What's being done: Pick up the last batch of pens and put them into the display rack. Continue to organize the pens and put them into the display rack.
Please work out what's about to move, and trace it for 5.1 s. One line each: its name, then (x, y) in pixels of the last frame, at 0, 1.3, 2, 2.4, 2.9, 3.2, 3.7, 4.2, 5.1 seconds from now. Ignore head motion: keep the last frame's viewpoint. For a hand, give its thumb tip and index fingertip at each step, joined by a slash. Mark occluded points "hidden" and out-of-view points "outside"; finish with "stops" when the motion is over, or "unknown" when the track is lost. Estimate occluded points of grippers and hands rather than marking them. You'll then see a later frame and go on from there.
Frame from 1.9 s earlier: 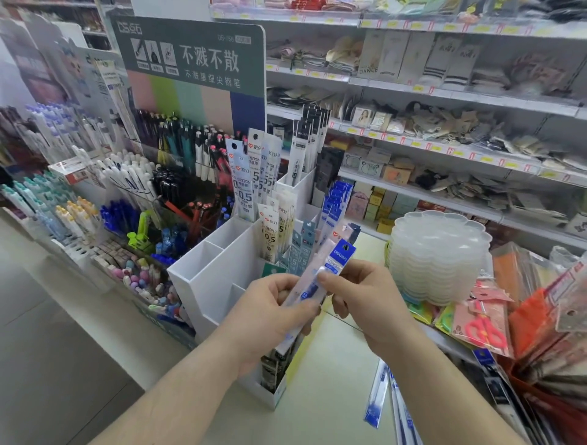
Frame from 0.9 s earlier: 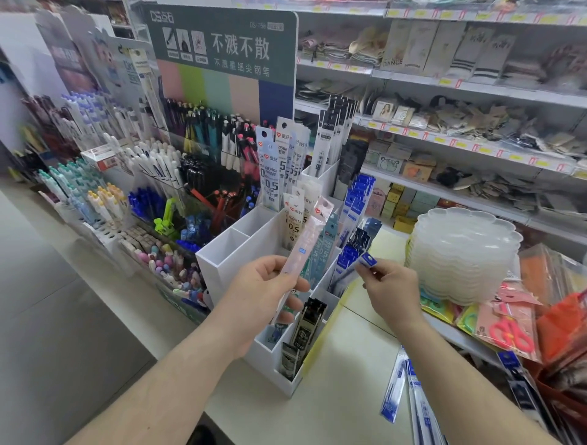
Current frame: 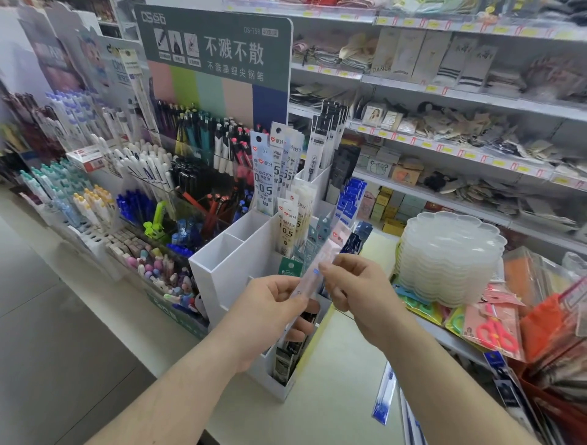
pink refill pack: (312, 277) (332, 256) (304, 260) (302, 266) stops
bundle of assorted refill packs: (394, 404) (394, 404) (394, 404) (394, 404) (437, 406) (424, 396) (387, 403) (375, 409) (399, 373)
left hand: (308, 290)/(317, 283) (279, 287)/(281, 258) (292, 276)/(286, 235) (356, 320)/(369, 294) (385, 394)/(400, 367) (372, 412)/(385, 386) (349, 381)/(342, 350) (395, 390)/(347, 349) (396, 381)/(394, 346)
right hand: (315, 268)/(317, 279) (331, 256)/(326, 261) (298, 272)/(299, 276) (377, 312)/(377, 315) (423, 418)/(457, 409) (392, 415)/(443, 404) (404, 422)/(434, 410) (348, 430)/(355, 400) (387, 429)/(401, 380)

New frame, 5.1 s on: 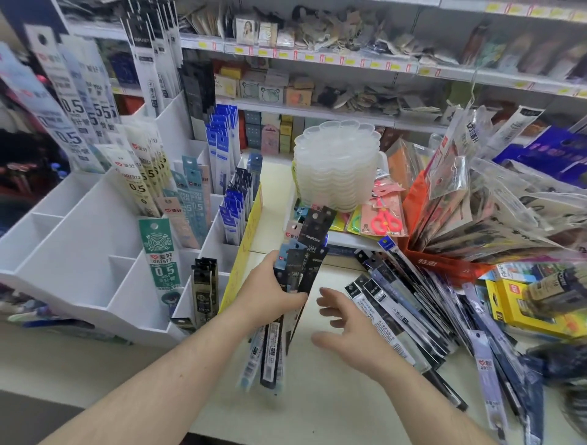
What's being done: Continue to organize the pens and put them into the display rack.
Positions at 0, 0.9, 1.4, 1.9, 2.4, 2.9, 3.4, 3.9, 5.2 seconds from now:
bundle of assorted refill packs: (287, 294) (276, 281) (268, 271) (250, 260) (227, 268) (212, 257) (199, 266) (192, 269) (42, 196)
few black refill packs: hidden hidden hidden hidden (248, 226) (278, 225) (270, 229) (268, 232) (247, 124)
left hand: (308, 295)/(301, 265) (300, 298)/(276, 253) (287, 248)/(273, 240) (288, 274)/(289, 255) (264, 279)/(267, 249) (247, 262)/(251, 233) (238, 266)/(245, 239) (235, 268)/(233, 237) (154, 213)/(148, 185)
right hand: (311, 336)/(316, 291) (277, 323)/(258, 287) (268, 340)/(271, 306) (257, 331)/(255, 324) (252, 190)/(258, 197) (259, 215)/(262, 219) (252, 227)/(245, 232) (258, 239)/(248, 227) (230, 133)/(234, 138)

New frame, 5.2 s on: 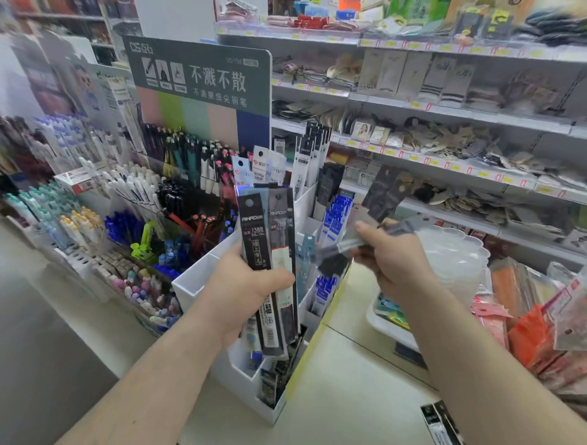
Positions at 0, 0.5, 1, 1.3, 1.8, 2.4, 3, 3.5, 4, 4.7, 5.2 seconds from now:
bundle of assorted refill packs: (270, 271) (247, 256) (248, 262) (253, 262) (257, 265) (257, 261) (255, 261) (254, 264) (255, 268) (267, 271) (309, 309)
few black refill packs: (369, 225) (345, 177) (324, 182) (320, 181) (322, 182) (316, 183) (326, 171) (320, 194) (323, 188) (319, 196) (322, 197)
single black refill pack: (284, 261) (261, 244) (263, 250) (267, 252) (270, 253) (270, 252) (268, 252) (268, 256) (269, 259) (282, 261) (326, 306)
left hand: (291, 282)/(288, 256) (272, 264)/(270, 237) (273, 271)/(268, 244) (277, 272)/(275, 245) (281, 275)/(279, 243) (282, 270)/(280, 241) (278, 271)/(276, 245) (278, 274)/(276, 246) (281, 277)/(279, 248) (290, 281)/(290, 251) (336, 316)/(334, 286)
right hand: (353, 228)/(355, 232) (328, 183)/(345, 187) (314, 184)/(321, 194) (306, 201)/(316, 203) (320, 209)/(327, 198) (312, 183)/(323, 180) (324, 163)/(327, 165) (318, 218)/(322, 215) (297, 224)/(303, 223) (328, 192)/(328, 192) (315, 280)/(330, 278)

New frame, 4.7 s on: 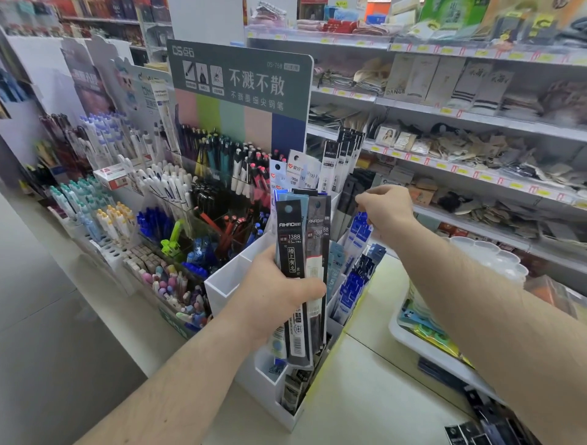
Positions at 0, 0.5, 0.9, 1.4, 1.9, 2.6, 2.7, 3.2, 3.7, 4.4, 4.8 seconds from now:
bundle of assorted refill packs: (301, 277) (341, 318) (340, 339) (339, 339) (345, 346) (326, 340) (320, 333) (263, 283) (245, 277) (270, 283) (288, 286)
light blue refill pack: hidden hidden (397, 362) (403, 358) (417, 352) (420, 365) (417, 359) (390, 305) (395, 273) (333, 281) (335, 271)
single black refill pack: (316, 268) (360, 318) (392, 354) (398, 355) (402, 342) (417, 333) (421, 326) (430, 286) (426, 254) (342, 276) (378, 297)
left hand: (323, 288)/(325, 259) (368, 328)/(365, 296) (366, 351)/(369, 319) (369, 351)/(364, 319) (374, 350)/(363, 326) (353, 348)/(349, 324) (348, 343)/(341, 317) (290, 285)/(287, 266) (279, 277)/(273, 264) (298, 287)/(295, 267) (313, 291)/(310, 268)
right hand: (359, 199)/(358, 199) (350, 290)/(363, 288) (373, 321)/(364, 313) (377, 317)/(368, 311) (386, 297)/(369, 316) (394, 315)/(370, 319) (396, 310)/(371, 315) (386, 273)/(390, 294) (390, 252)/(392, 272) (326, 277)/(335, 290) (371, 266)/(363, 279)

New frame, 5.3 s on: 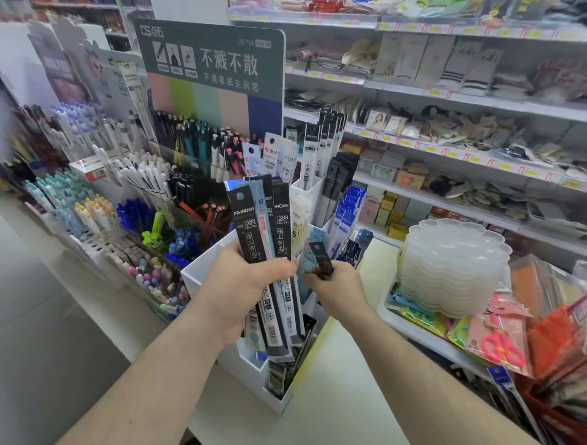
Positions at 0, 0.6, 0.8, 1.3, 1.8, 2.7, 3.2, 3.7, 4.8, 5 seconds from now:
bundle of assorted refill packs: (267, 267) (260, 259) (256, 261) (274, 279) (321, 323) (330, 352) (320, 342) (326, 339) (325, 337) (317, 330)
single black refill pack: (323, 261) (364, 207) (350, 184) (329, 192) stops
few dark grey refill packs: hidden hidden hidden hidden hidden (365, 364) (367, 346) (377, 347) (377, 368) (414, 359)
left hand: (292, 269)/(294, 247) (286, 260)/(284, 240) (279, 263)/(277, 243) (298, 283)/(295, 260) (351, 332)/(351, 300) (345, 357)/(363, 330) (341, 345)/(343, 315) (354, 339)/(349, 309) (350, 348)/(347, 316) (340, 341)/(333, 308)
right hand: (307, 275)/(312, 282) (370, 189)/(372, 194) (362, 168)/(361, 175) (331, 194)/(333, 200) (325, 295)/(338, 297) (340, 316)/(350, 308) (362, 300)/(359, 294) (359, 312)/(364, 298) (367, 310)/(360, 307) (414, 319)/(372, 304)

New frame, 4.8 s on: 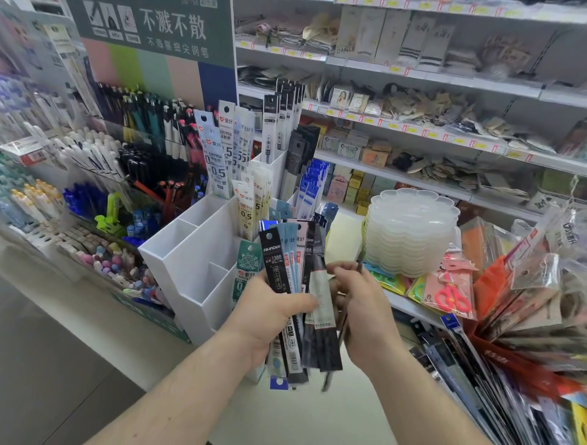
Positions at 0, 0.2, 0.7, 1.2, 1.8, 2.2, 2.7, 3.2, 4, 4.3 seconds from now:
bundle of assorted refill packs: (293, 301) (284, 295) (290, 297) (283, 282) (290, 286) (268, 275) (267, 273) (249, 253) (236, 256) (244, 252)
few dark grey refill packs: (341, 323) (372, 310) (330, 300) (321, 299) (319, 298) (330, 267) (331, 258) (362, 191) (295, 164) (292, 164)
left hand: (316, 308)/(312, 279) (307, 303)/(299, 274) (320, 308)/(314, 275) (315, 289)/(310, 264) (318, 292)/(311, 266) (308, 284)/(294, 260) (309, 285)/(300, 262) (277, 248)/(271, 234) (263, 248)/(257, 232) (271, 247)/(264, 232)
right hand: (331, 272)/(324, 270) (372, 274)/(334, 265) (321, 274)/(323, 265) (322, 272)/(314, 268) (320, 270)/(312, 266) (327, 255)/(330, 254) (330, 246)/(330, 253) (348, 192)/(349, 192) (278, 188)/(291, 190) (283, 173)/(286, 180)

